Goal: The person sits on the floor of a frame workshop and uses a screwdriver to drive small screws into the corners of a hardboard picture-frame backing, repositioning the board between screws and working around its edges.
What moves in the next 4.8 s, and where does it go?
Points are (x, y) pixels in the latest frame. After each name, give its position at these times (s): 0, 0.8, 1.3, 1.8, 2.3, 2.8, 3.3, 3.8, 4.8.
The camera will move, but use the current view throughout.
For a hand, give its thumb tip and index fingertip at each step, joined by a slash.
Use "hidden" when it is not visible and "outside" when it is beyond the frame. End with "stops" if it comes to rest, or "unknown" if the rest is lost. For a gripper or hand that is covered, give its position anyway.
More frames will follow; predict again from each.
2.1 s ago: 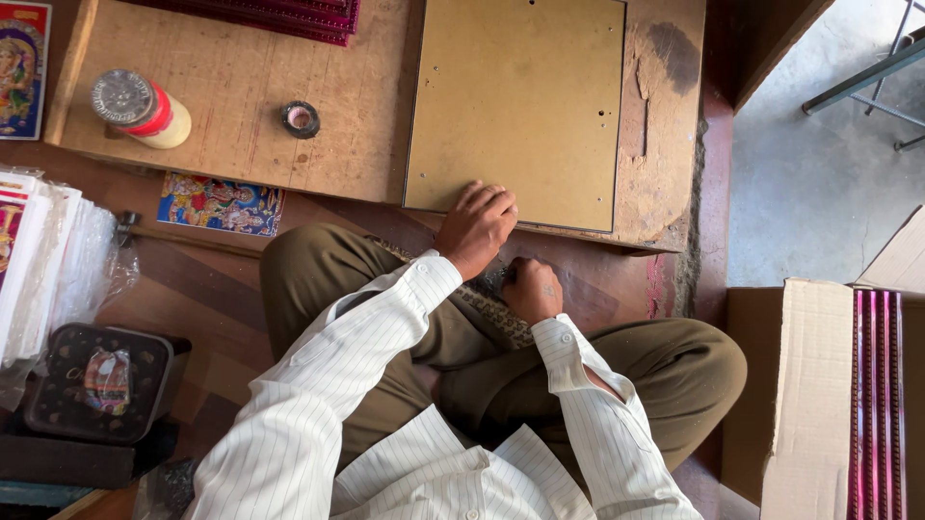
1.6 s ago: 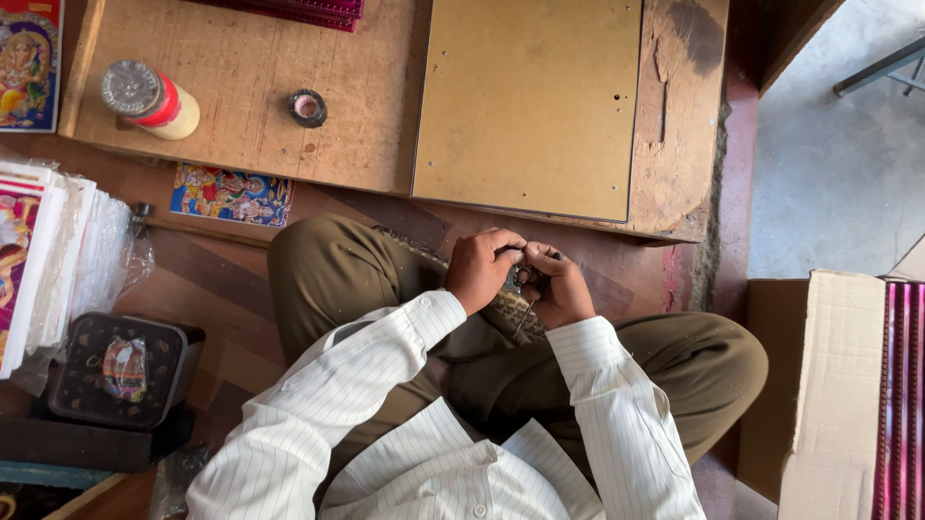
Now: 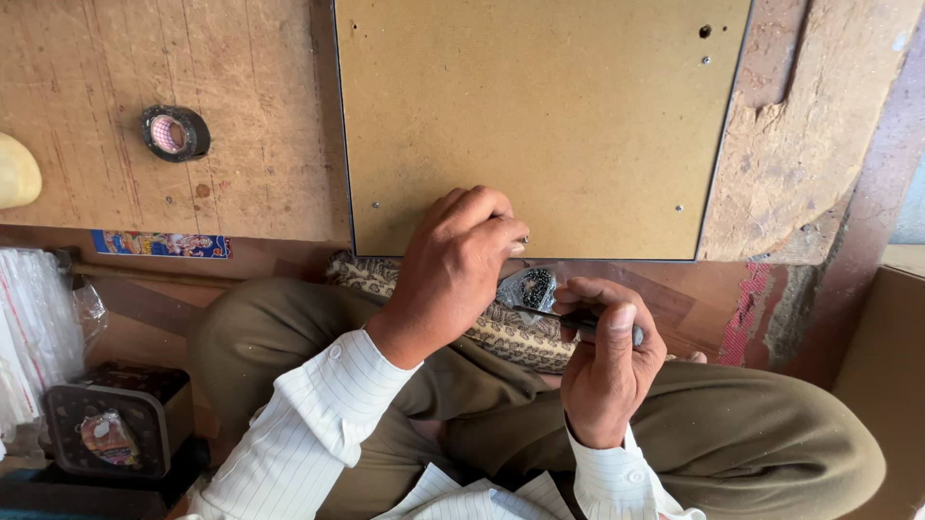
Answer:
hardboard picture-frame backing: (535, 118) (535, 118) (535, 118) (535, 118) (535, 118) (535, 118) (535, 118) (492, 88) (544, 130)
black-handled screwdriver: (578, 321) (601, 317) (621, 288) (607, 260) (605, 248) (601, 242) (601, 242) (615, 234) (684, 278)
small metal screw: (523, 241) (526, 228) (527, 214) (543, 196) (557, 191) (555, 190) (556, 189) (550, 195) (639, 234)
left hand: (512, 239)/(516, 234) (520, 215)/(521, 215) (529, 195)/(534, 195) (540, 168)/(553, 177) (559, 155)/(562, 171) (560, 155)/(561, 171) (558, 160)/(565, 169) (501, 137)/(481, 112) (616, 241)/(628, 231)
right hand: (625, 310)/(584, 288) (648, 327)/(615, 283) (622, 291)/(669, 264) (607, 262)/(658, 241) (604, 244)/(645, 229) (601, 239)/(633, 226) (584, 225)/(609, 233) (601, 231)/(625, 235) (688, 303)/(689, 278)

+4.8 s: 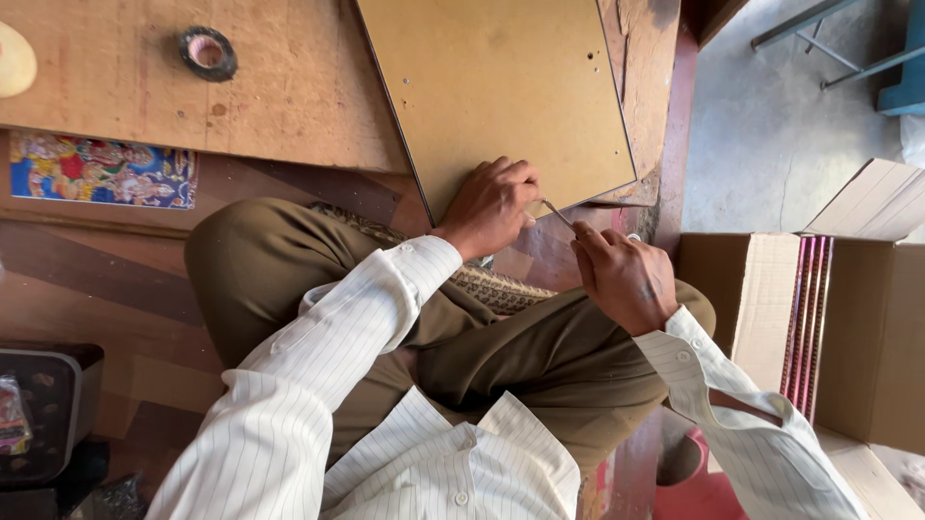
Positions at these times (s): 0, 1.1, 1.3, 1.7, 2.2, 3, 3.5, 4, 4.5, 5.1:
hardboard picture-frame backing: (499, 94) (475, 76) stops
black-handled screwdriver: (575, 230) (589, 229) (591, 234) (576, 224) (585, 226) (566, 206) (574, 188) (571, 177) (575, 193) (567, 175)
left hand: (527, 214)/(534, 206) (532, 210)/(542, 212) (531, 204)/(545, 210) (534, 206)/(544, 211) (534, 201)/(545, 203) (534, 193)/(544, 189) (529, 185)/(537, 182) (531, 184)/(543, 161) stops
right hand: (580, 246)/(578, 229) (599, 216)/(589, 215) (594, 218)/(582, 220) (579, 244)/(577, 224) (587, 214)/(576, 222) (555, 205)/(558, 196) (556, 188)/(557, 193) (555, 168)/(564, 175) (560, 187)/(564, 183) (557, 168)/(566, 176)

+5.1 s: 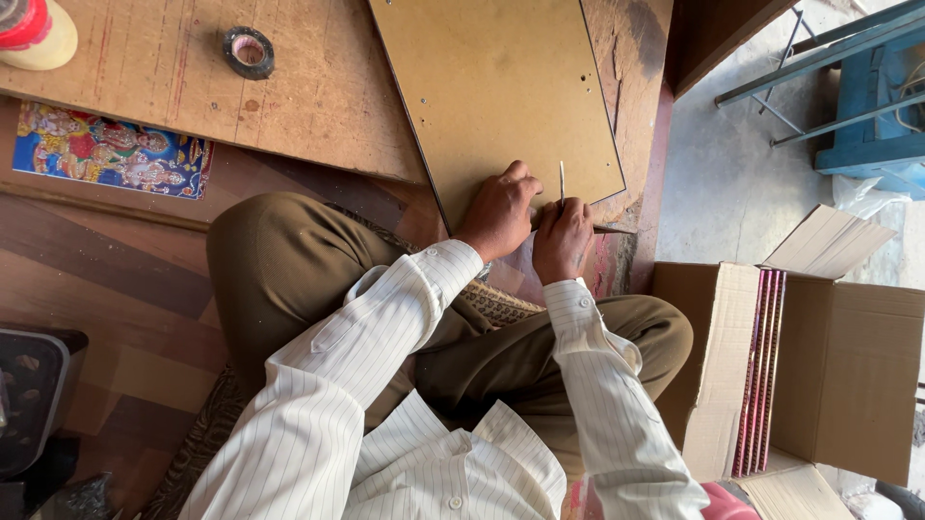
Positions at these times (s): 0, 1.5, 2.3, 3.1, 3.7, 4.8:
black-handled screwdriver: (561, 202) (555, 207) (575, 208) (570, 219) stops
left hand: (529, 206)/(543, 189) (522, 208)/(532, 203) (522, 214)/(539, 208) (534, 229)/(541, 207) (533, 211)/(541, 212) (527, 205)/(537, 203)
right hand: (552, 195)/(559, 203) (552, 211)/(561, 209) (556, 208)/(554, 214) (553, 217)/(549, 223) (558, 217)/(548, 219) (552, 217)/(551, 215)

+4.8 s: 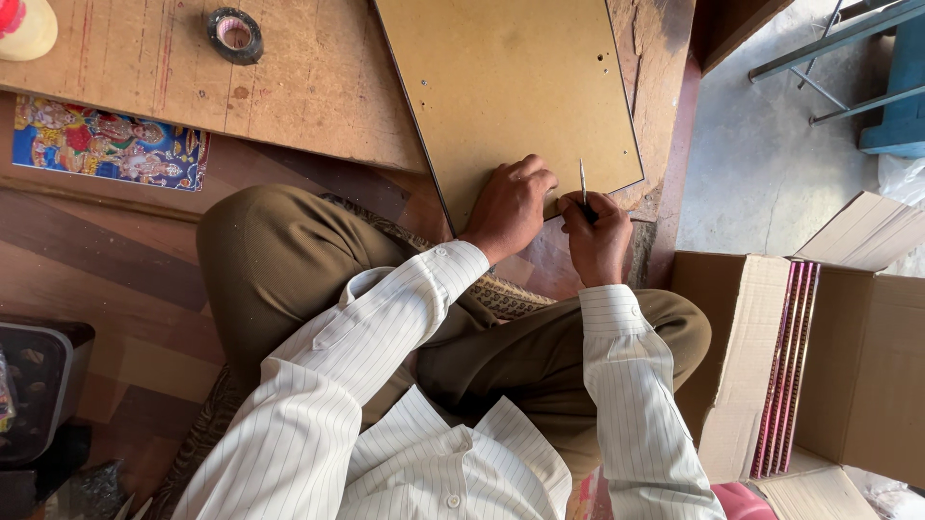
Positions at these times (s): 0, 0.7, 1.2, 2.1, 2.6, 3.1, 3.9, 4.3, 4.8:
hardboard picture-frame backing: (509, 90) (509, 90) (511, 93) (508, 87) (486, 118) stops
black-handled screwdriver: (585, 204) (592, 200) (581, 203) (580, 206) (583, 207) (566, 219) (561, 298) (559, 340) (547, 311)
left hand: (539, 191)/(550, 189) (543, 192)/(546, 198) (542, 197)/(544, 197) (530, 184)/(535, 180) (531, 197)/(542, 179) (539, 203)/(555, 195) (519, 190)/(532, 180) (513, 233)/(530, 225) (531, 257)/(550, 247)
right hand: (566, 203)/(565, 201) (567, 198)/(566, 196) (557, 200)/(556, 200) (558, 200)/(561, 197) (562, 198)/(559, 200) (555, 207)/(544, 214) (535, 332)/(520, 319) (548, 347)/(530, 327) (541, 303)/(525, 288)

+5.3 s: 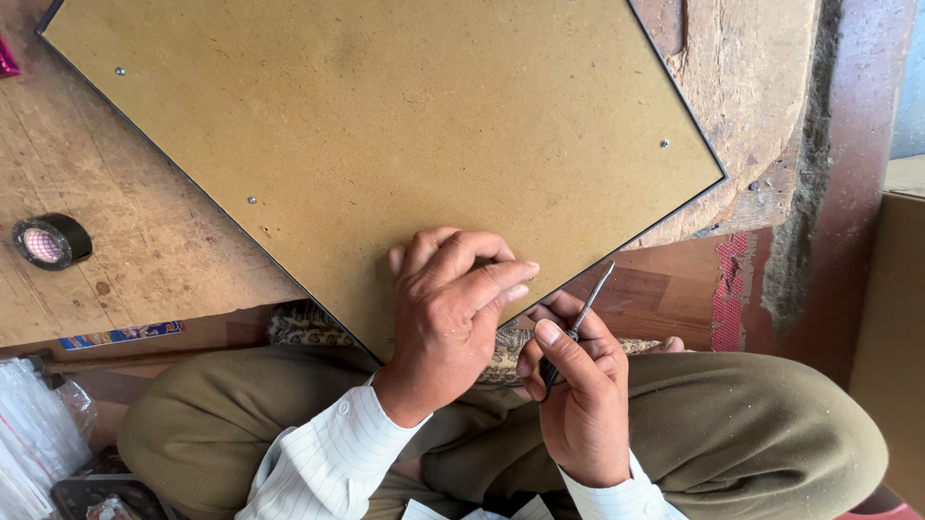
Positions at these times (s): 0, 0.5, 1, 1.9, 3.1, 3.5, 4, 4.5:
black-handled screwdriver: (572, 332) (572, 334) (572, 333) (573, 334) (587, 396) (593, 378) (613, 391) (629, 350)
small metal screw: (529, 273) (539, 282) (540, 283) hidden (521, 305) (514, 306) (510, 301) (514, 293)
left hand: (516, 285)/(531, 267) (525, 286)/(527, 279) (525, 288)/(524, 281) (526, 286)/(532, 284) (528, 279)/(528, 280) (524, 277)/(528, 280) (511, 274)/(524, 280) (522, 264)/(526, 273)
right hand: (551, 327)/(543, 295) (551, 328)/(542, 297) (550, 327)/(540, 294) (550, 331)/(540, 296) (586, 400)/(591, 395) (579, 383)/(636, 370) (595, 367)/(689, 378) (609, 329)/(691, 317)

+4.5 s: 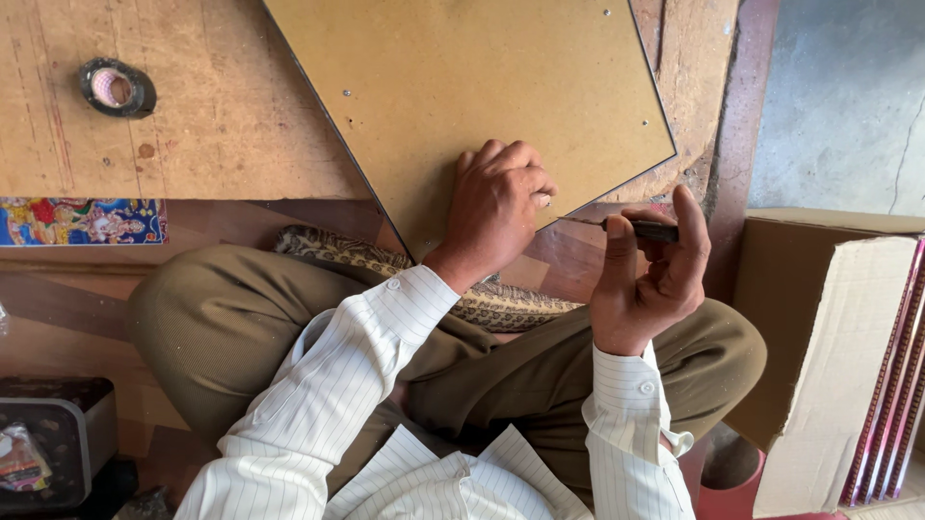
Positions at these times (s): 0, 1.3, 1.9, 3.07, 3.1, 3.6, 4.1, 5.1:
black-handled screwdriver: (633, 228) (614, 207) (605, 201) (621, 178) (621, 177) (625, 180) (612, 188) (617, 187)
small metal screw: (548, 201) (547, 204) (549, 203) (575, 194) stops
left hand: (544, 193)/(547, 199) (547, 196)/(551, 198) (541, 197)/(550, 203) (571, 198)/(569, 195) (571, 197)/(569, 195) (572, 203)/(568, 195) stops
right hand: (618, 219)/(677, 196) (602, 201)/(669, 167) (602, 201)/(646, 164) (605, 183)/(650, 141) (605, 183)/(649, 141) (603, 181)/(643, 150) (599, 181)/(625, 152) (590, 174)/(626, 160)

